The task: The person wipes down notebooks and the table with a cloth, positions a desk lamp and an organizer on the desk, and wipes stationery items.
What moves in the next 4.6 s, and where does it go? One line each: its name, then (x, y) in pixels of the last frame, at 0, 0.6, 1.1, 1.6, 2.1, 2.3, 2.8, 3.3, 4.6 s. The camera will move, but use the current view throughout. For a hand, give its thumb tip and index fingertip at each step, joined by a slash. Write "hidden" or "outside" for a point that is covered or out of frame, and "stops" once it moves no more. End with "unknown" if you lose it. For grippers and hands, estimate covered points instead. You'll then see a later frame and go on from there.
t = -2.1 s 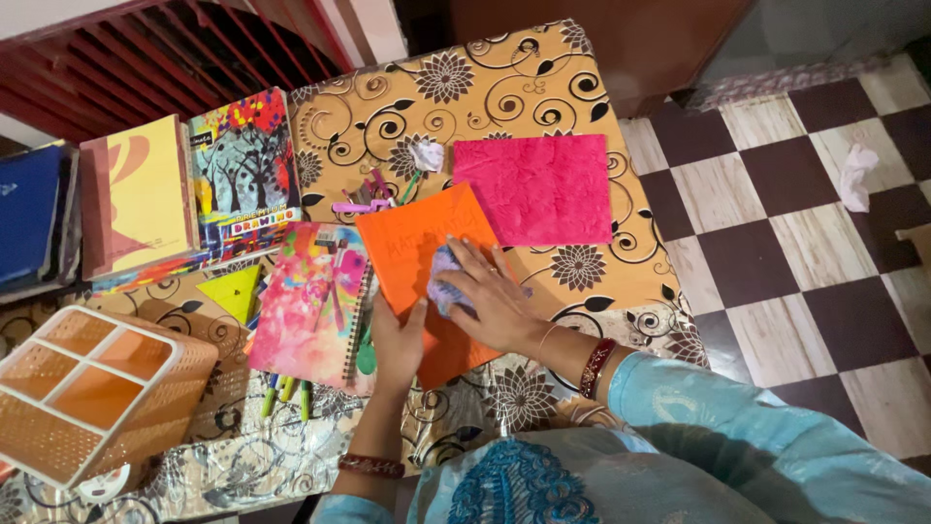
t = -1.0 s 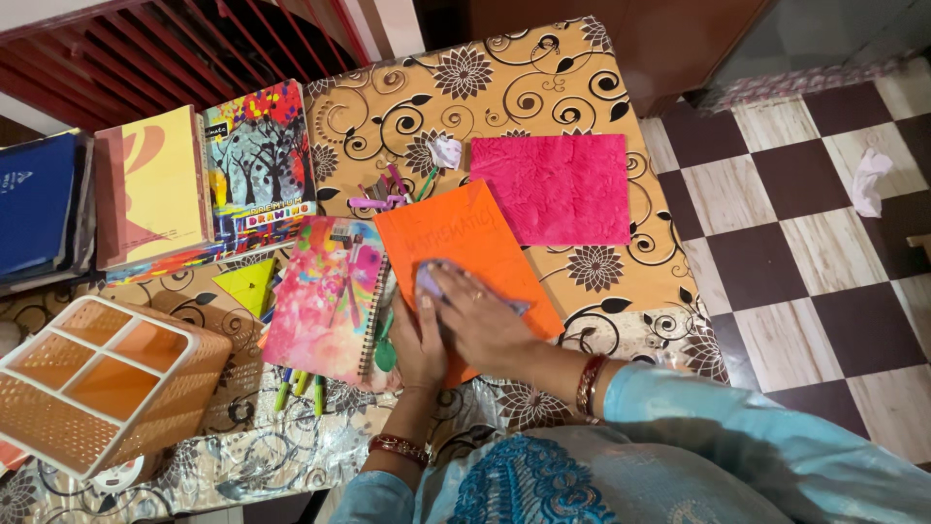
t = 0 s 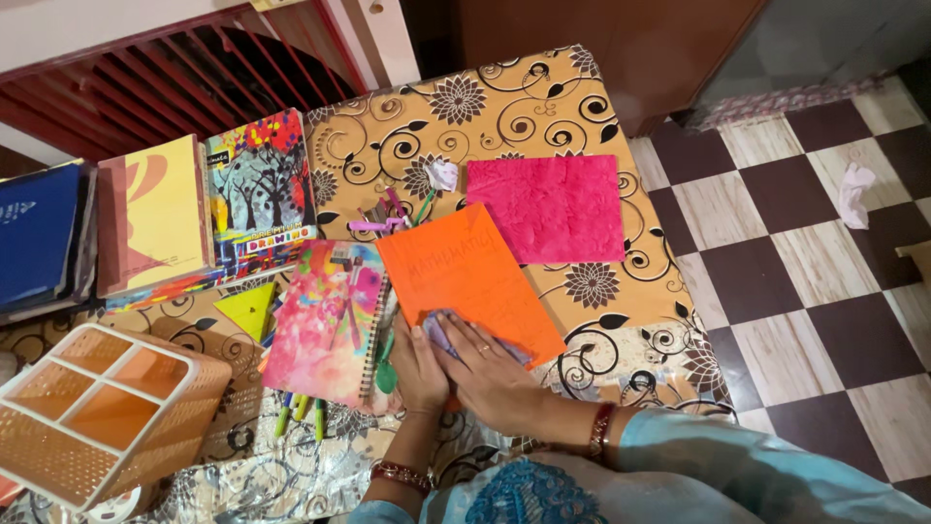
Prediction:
lavender wiping cloth: (448, 333) (496, 272) (431, 305) (465, 281) (457, 338) (484, 275) (493, 322) (509, 263) (299, 207)
orange notebook: (468, 295) (469, 312) (510, 344) (513, 374) (516, 350) (513, 357) (510, 349) (472, 329) (253, 206)
left hand: (416, 327)/(411, 301) (447, 329)/(430, 318) (446, 338)/(437, 342) (452, 358)/(445, 347) (421, 341)/(430, 333) (418, 338)/(420, 329) (413, 337)/(421, 334) (399, 309)/(381, 287) (264, 271)/(242, 232)
right hand: (460, 385)/(435, 333) (511, 302)/(495, 258) (455, 320)/(423, 291) (474, 292)/(455, 279) (473, 364)/(444, 325) (497, 304)/(470, 265) (504, 365)/(474, 323) (511, 295)/(506, 246) (298, 238)/(299, 180)

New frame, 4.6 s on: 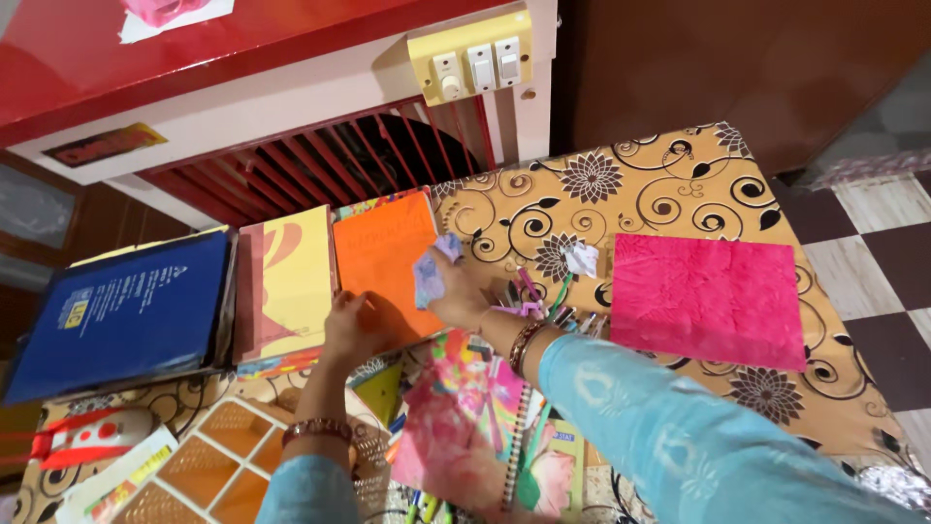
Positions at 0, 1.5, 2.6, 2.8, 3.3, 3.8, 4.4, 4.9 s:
lavender wiping cloth: (432, 274) (385, 259) (439, 259) (436, 259) (428, 266) (542, 288) (618, 375) (603, 393)
orange notebook: (390, 272) (379, 236) (392, 266) (390, 264) (389, 260) (403, 259) stops
multicolored spiral notebook: (458, 426) (458, 426) (458, 426) (458, 426) (458, 426) (458, 426) (502, 423) (529, 439)
left hand: (386, 333)/(368, 294) (353, 259)/(378, 274) (355, 289)/(351, 282) (359, 295)/(357, 284) (362, 308)/(353, 273) (488, 307)/(482, 278) (555, 424)/(538, 351) (566, 434)/(524, 381)
right hand: (430, 306)/(433, 247) (386, 290)/(388, 238) (430, 282)/(440, 242) (430, 282)/(438, 239) (437, 296)/(424, 252) (540, 319)/(533, 270) (638, 404)/(611, 382) (594, 474)/(586, 400)

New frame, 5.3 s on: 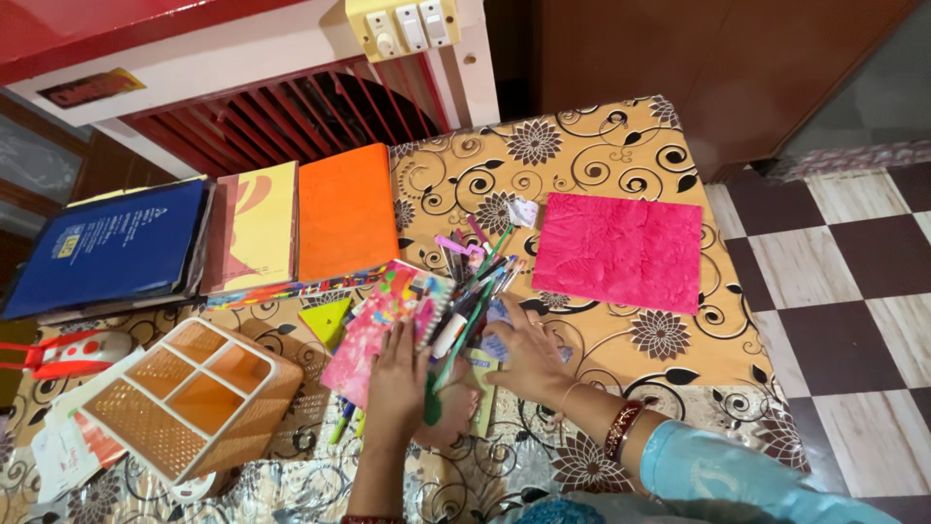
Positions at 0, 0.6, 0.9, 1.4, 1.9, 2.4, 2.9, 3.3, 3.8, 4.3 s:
lavender wiping cloth: (499, 329) (540, 285) (589, 258) (593, 267) (609, 265) (626, 230) (541, 299) (611, 240) (548, 251) (582, 247)
bright pink notebook: (618, 252) (618, 252) (618, 252) (618, 252) (608, 235) (607, 186) (585, 277) (581, 290) stops
multicolored spiral notebook: (386, 333) (398, 263) (537, 338) (576, 354) (582, 378) stops
left hand: (429, 345)/(407, 314) (360, 301)/(346, 279) (484, 335)/(476, 316) (505, 326)/(491, 294) (540, 248)/(522, 241) (546, 189)/(535, 186) (529, 322)/(517, 300) (530, 321)/(520, 303) (531, 322)/(526, 300) (529, 321)/(513, 296)
right hand: (493, 385)/(492, 339) (528, 299)/(527, 265) (573, 255)/(580, 230) (587, 284)/(595, 243) (611, 292)/(603, 249) (622, 255)/(634, 203) (526, 327)/(516, 293) (592, 252)/(593, 225) (550, 270)/(540, 239) (597, 273)/(579, 237)

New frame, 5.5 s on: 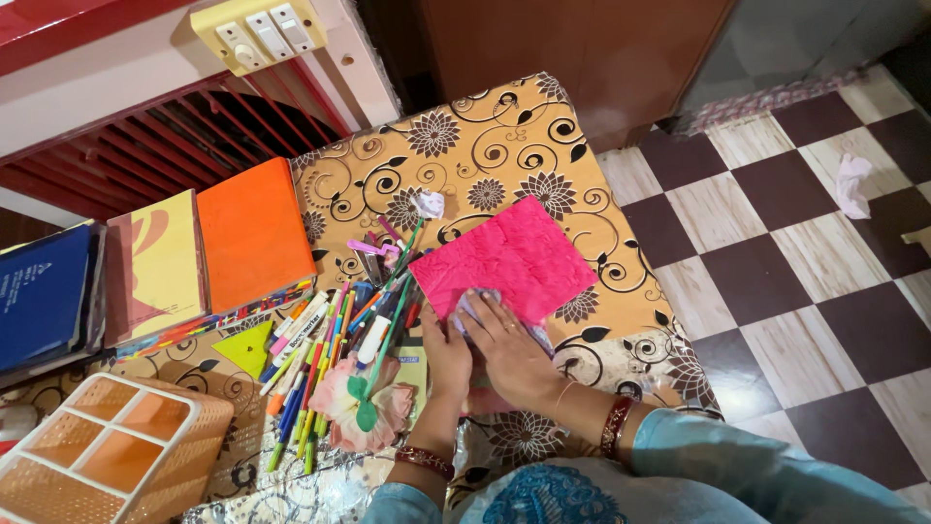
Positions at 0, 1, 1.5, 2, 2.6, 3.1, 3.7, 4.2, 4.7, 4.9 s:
lavender wiping cloth: (477, 311) (524, 213) (537, 239) (360, 265) (295, 254) (296, 248) (289, 249) (494, 280) (493, 313) (493, 291)
bright pink notebook: (502, 275) (490, 281) (441, 264) (279, 267) (243, 243) (239, 237) (228, 240) (241, 240) stops
multicolored spiral notebook: (487, 393) (487, 393) (487, 393) (487, 393) (487, 393) (487, 393) (487, 393) (487, 393) (493, 350) (498, 348)
left hand: (453, 316)/(436, 294) (450, 316)/(433, 296) (411, 320)/(396, 303) (278, 321)/(266, 318) (277, 295)/(275, 300) (262, 291)/(274, 298) (273, 286)/(271, 295) (445, 332)/(432, 317) (462, 331)/(426, 311) (458, 325)/(462, 316)
right hand: (491, 351)/(464, 310) (536, 238)/(510, 204) (547, 262)/(533, 228) (356, 254)/(349, 240) (289, 276)/(292, 236) (295, 267)/(292, 231) (296, 267)/(283, 231) (483, 295)/(493, 265) (504, 337)/(490, 302) (501, 312)/(492, 278)

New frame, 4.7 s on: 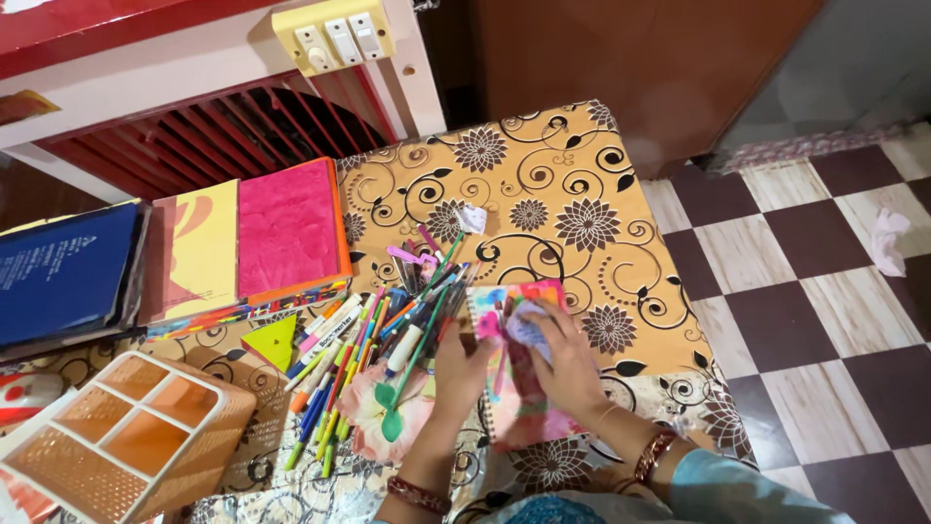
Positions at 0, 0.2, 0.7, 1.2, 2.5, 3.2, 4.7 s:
lavender wiping cloth: (527, 326) (528, 304) (484, 332) (474, 292) (485, 287) (502, 280) (499, 284)
left hand: (492, 340)/(457, 315) (489, 333)/(493, 325) (474, 346)/(467, 325) (473, 338)/(465, 320) (479, 340)/(476, 330) (478, 341)/(473, 327) (474, 340)/(466, 324)
right hand: (535, 352)/(526, 315) (534, 326)/(529, 291) (495, 364)/(483, 323) (481, 316)/(472, 275) (489, 298)/(483, 279) (504, 294)/(500, 273) (501, 309)/(497, 270)

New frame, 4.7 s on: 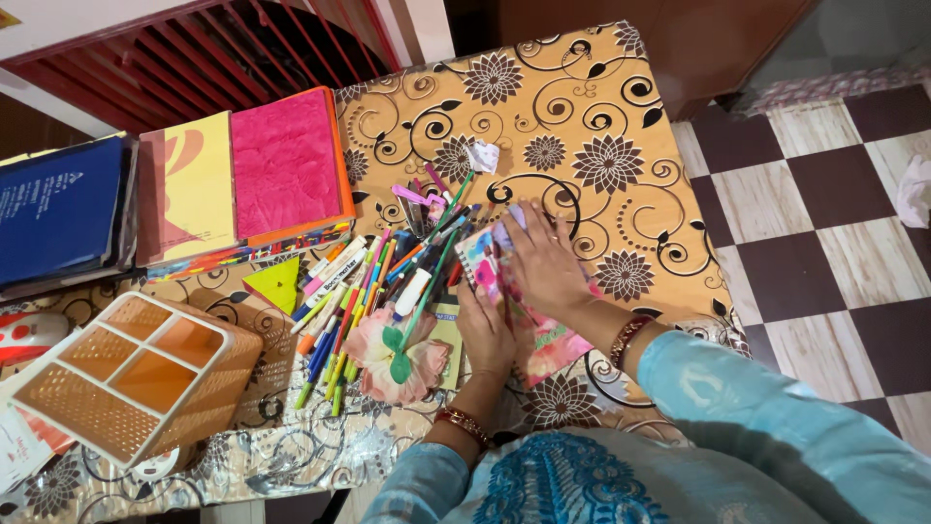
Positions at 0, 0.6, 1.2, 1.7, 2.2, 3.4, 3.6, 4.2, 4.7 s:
lavender wiping cloth: (511, 229) (489, 270) (487, 264) (509, 230) (502, 287) (533, 277) (517, 297) (518, 293) (566, 244)
multicolored spiral notebook: (528, 295) (530, 287) (530, 289) (529, 292) (528, 288) (531, 285) (532, 284) (527, 274) (521, 276)
left hand: (484, 286)/(475, 271) (473, 288)/(460, 269) stops
right hand: (513, 255)/(509, 213) (495, 302)/(478, 258) (499, 295)/(479, 248) (512, 260)/(504, 219) (513, 329)/(496, 282) (527, 313)/(527, 265) (521, 337)/(509, 292) (523, 321)/(516, 283) (559, 273)/(557, 234)

